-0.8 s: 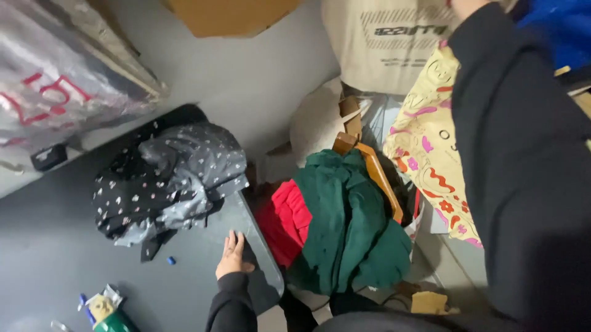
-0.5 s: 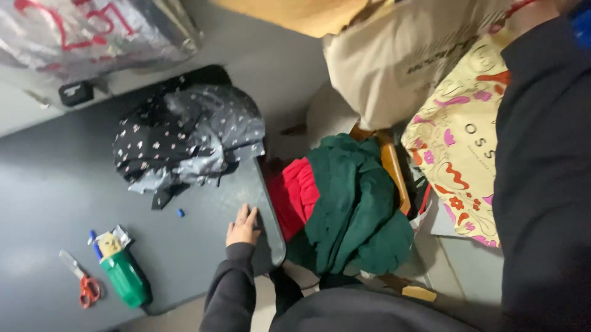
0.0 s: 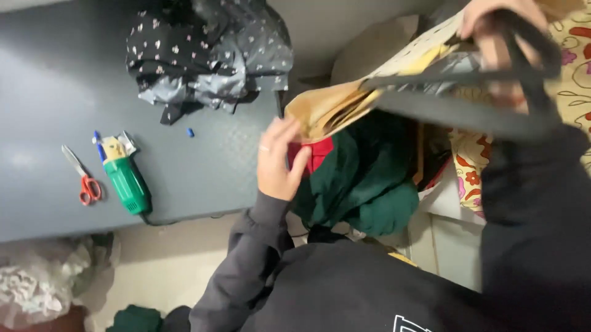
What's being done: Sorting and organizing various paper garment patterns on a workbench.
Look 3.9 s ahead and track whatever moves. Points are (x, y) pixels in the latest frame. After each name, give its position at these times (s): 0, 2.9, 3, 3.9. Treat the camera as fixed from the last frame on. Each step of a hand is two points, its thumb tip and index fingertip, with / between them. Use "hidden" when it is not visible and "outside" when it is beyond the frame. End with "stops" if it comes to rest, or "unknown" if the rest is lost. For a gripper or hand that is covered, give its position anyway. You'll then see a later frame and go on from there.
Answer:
beige printed tote bag: hidden (114, 188) (150, 162) (233, 134)
stack of brown paper patterns: hidden (97, 168) (135, 174) (157, 176)
left hand: (312, 159)/(304, 134) outside outside (191, 213)/(187, 197)

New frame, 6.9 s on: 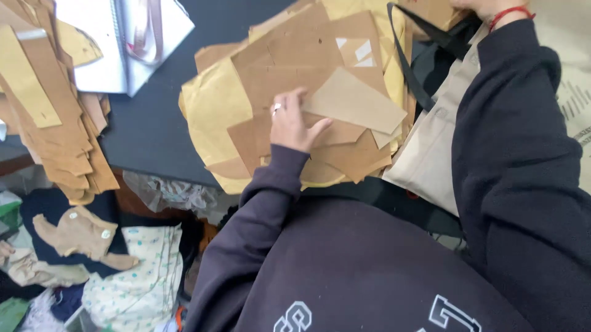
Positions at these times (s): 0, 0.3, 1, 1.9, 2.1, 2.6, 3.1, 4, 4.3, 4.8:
small tan tapered pattern: (356, 101) (359, 92) (468, 103) (455, 97) hidden hidden hidden hidden hidden hidden
plain brown bodice pattern: (295, 81) (295, 81) (313, 88) (298, 137) (415, 101) (432, 105) (432, 105) (432, 105) hidden hidden
large taped brown pattern: (309, 41) (309, 41) (309, 41) (309, 41) (309, 41) (309, 41) (372, 96) (446, 104) stops
curved patterns tied with white ribbon: hidden hidden hidden hidden hidden hidden (314, 127) (329, 109) (433, 102) (404, 127)
brown pattern marked XXL: hidden hidden hidden hidden hidden hidden hidden (273, 85) (290, 102) (385, 116)
left hand: (328, 118)/(304, 93) (324, 110)/(314, 79) (326, 118)/(316, 92) (279, 119)/(286, 117) (283, 122)/(278, 98) (270, 115)/(247, 86) (287, 107)/(285, 97) (300, 121)/(290, 107) (272, 114)/(257, 92) (298, 119)/(289, 97)

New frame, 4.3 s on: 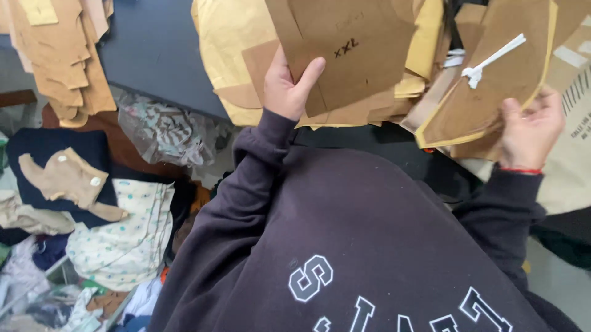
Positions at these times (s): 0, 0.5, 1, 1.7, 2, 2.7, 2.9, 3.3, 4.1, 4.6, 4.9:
curved patterns tied with white ribbon: (488, 78) (478, 92) stops
brown pattern marked XXL: (346, 51) (429, 89) (505, 118) (536, 122) stops
brown bodice pattern marked 6: hidden (370, 39) (369, 54) (390, 62) (229, 55) (163, 53) (163, 53) (163, 53) hidden hidden hidden
second brown bodice pattern marked 6: (259, 69) (259, 69) (259, 69) (259, 69) (259, 69) (259, 69) (340, 81) (321, 75) (159, 50) stops
brown bodice pattern marked 14: hidden hidden hidden hidden hidden (333, 18) (333, 18) (333, 18) (333, 18) (355, 54) (351, 52)
left hand: (317, 66)/(304, 39) (345, 75)/(339, 50) (336, 72)/(333, 44) (351, 80)/(348, 50) (204, 60)/(180, 39) (227, 66)/(224, 59) (291, 82)/(269, 48) (258, 65)/(251, 53) (200, 85)/(167, 68) (309, 65)/(289, 37) (311, 66)/(294, 36)
right hand: (500, 107)/(524, 87) (443, 104)/(450, 98) (533, 131)/(559, 111) (455, 91)/(455, 73) (408, 103)/(412, 73) (400, 94)/(404, 70) (402, 81)/(409, 58) (405, 83)/(405, 59) (408, 92)/(410, 69) (412, 84)/(425, 55) (396, 78)/(400, 57)

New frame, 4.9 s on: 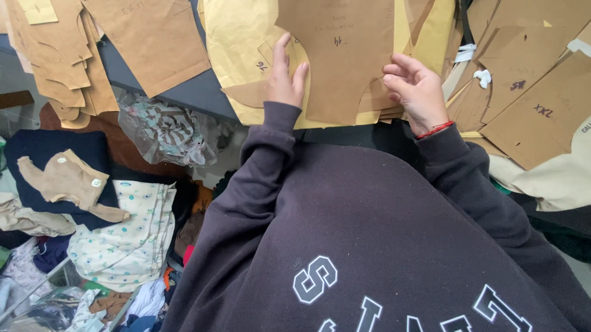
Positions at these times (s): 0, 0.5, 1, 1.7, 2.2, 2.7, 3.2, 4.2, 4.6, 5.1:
brown bodice pattern marked 14: (342, 51) (343, 62) (507, 91) (497, 181) stops
yellow rectangular pattern with notes: hidden hidden (359, 53) (508, 78) (538, 79) stops
brown sleeve pattern marked 6: hidden hidden hidden (356, 71) (363, 63) (436, 76) (322, 52) outside stops
brown sleeve pattern with ruled lines: hidden hidden hidden (361, 146) (408, 107) (463, 62) (403, 74) (391, 17) (380, 61) (487, 71)
yellow bodice pattern marked 14: hidden hidden hidden (325, 153) (342, 143) (313, 48) (313, 48) (313, 48) (313, 48) (326, 60)
left hand: (303, 66)/(286, 35) (302, 87)/(291, 61) (291, 87)/(271, 54) (304, 97)/(296, 67) (310, 88)/(294, 62) (287, 86)/(283, 53) (295, 86)/(280, 50) (370, 151)/(369, 63) (351, 99)/(340, 53) (279, 100)/(263, 73)
right hand: (389, 78)/(393, 56) (368, 81)/(390, 77) (532, 116)/outside (528, 129)/(545, 121) (399, 100)/(411, 82) (450, 102)/(456, 88) (412, 97)/(409, 92) (385, 113)/(406, 100) (413, 93)/(448, 54) (466, 92)/(508, 72)

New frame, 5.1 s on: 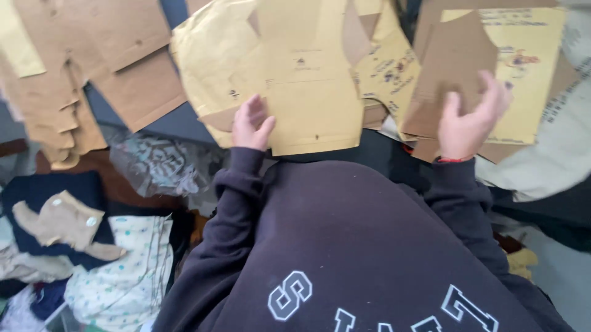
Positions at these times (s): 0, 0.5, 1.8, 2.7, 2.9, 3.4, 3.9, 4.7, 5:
brown sleeve pattern with ruled lines: (452, 74) (433, 70) (433, 70) (433, 70) (433, 70) (433, 70) (433, 70) (433, 70) hidden
yellow bodice pattern marked 14: (309, 78) (290, 76) (327, 63) (485, 73) stops
short brown bodice pattern: hidden hidden (475, 88) (550, 64) stops
long brown paper strip: (218, 120) (218, 120) (218, 120) (270, 95) (294, 89) (259, 62) (410, 23) (434, 69) (434, 69)
small dark brown bodice pattern: hidden (317, 29) (317, 29) (317, 29) (317, 29) (303, 66) (332, 28) (339, 64) (339, 64)
large yellow pattern marked 14: hidden hidden hidden hidden hidden (252, 36) (252, 36) (260, 50) (185, 77)
left hand: (272, 119)/(254, 96) (259, 97)/(250, 82) (267, 86)/(265, 73) (326, 107)/(333, 95) (296, 113)/(281, 81) (262, 126)/(257, 120) (416, 67)/(411, 31) (248, 79)/(239, 65) (240, 106)/(246, 108)
right hand: (448, 92)/(483, 70) (368, 105)/(370, 90) (495, 115)/(523, 98) (515, 115)/(576, 90) (369, 79)/(376, 52) (348, 67)/(366, 50) (428, 81)/(440, 64) (315, 101)/(322, 57) (464, 38)/(379, 21)

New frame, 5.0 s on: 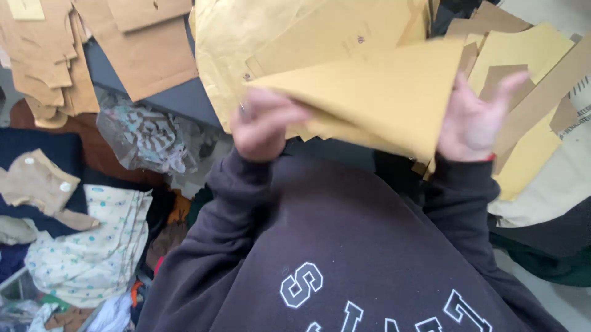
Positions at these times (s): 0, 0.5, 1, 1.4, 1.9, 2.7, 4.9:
large yellow pattern marked 14: (379, 92) (483, 98) (535, 117) (535, 117) (535, 117) hidden hidden
large yellow bodice pattern: (342, 41) (342, 41) (343, 65) (352, 65) (450, 122) (519, 119) hidden
small brown bodysuit pattern: hidden hidden hidden (402, 65) (402, 65) (373, 61) hidden
yellow bodice pattern sheet: hidden hidden hidden hidden (324, 87) (306, 103) hidden
left hand: (290, 106)/(296, 110) (332, 147)/(341, 140) (279, 66)/(264, 42) (271, 84)/(278, 77) (324, 82)/(301, 62) (275, 101)/(271, 85) (295, 110)/(290, 86)
right hand: (521, 83)/(439, 49) (523, 117)/(554, 86) (408, 101)/(411, 89) (385, 113)/(399, 88) (449, 122)/(458, 115) (399, 81)/(440, 34) unknown

